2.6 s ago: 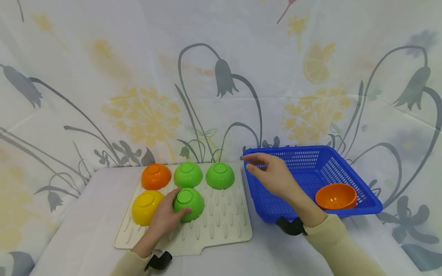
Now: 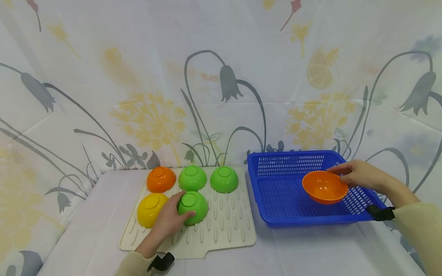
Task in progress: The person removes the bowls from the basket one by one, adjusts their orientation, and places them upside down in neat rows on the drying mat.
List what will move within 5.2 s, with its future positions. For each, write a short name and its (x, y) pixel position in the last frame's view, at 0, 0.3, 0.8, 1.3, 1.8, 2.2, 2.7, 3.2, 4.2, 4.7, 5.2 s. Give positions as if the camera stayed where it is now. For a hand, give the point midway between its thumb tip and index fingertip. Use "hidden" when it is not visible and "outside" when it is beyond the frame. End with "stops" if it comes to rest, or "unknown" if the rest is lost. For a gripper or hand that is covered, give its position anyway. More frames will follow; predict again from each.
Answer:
orange plastic bowl: (325, 187) (316, 183) (293, 182) (266, 195) (246, 208) (234, 208) (229, 207) (227, 207) (223, 204) (226, 211) (225, 214)
right hand: (332, 177) (324, 173) (304, 173) (279, 183) (260, 195) (249, 194) (245, 193) (243, 195) (241, 197) (237, 200) (238, 203)

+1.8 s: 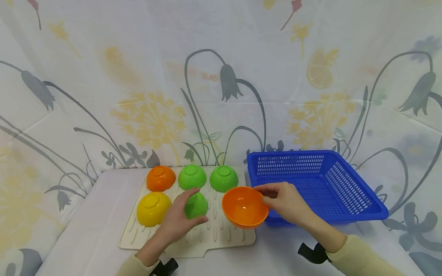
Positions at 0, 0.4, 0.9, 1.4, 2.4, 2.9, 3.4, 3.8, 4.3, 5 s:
orange plastic bowl: (245, 207) (233, 207) (228, 206) (227, 206) (222, 203) (226, 210) (225, 213) (223, 213) (224, 214) (227, 206)
left hand: (207, 202) (221, 208) (219, 204) (217, 206) (216, 209) (219, 215) (217, 211) (217, 211) (220, 212) (224, 204)
right hand: (259, 194) (248, 193) (245, 192) (243, 194) (240, 196) (237, 200) (237, 202) (236, 203) (232, 208) (236, 203)

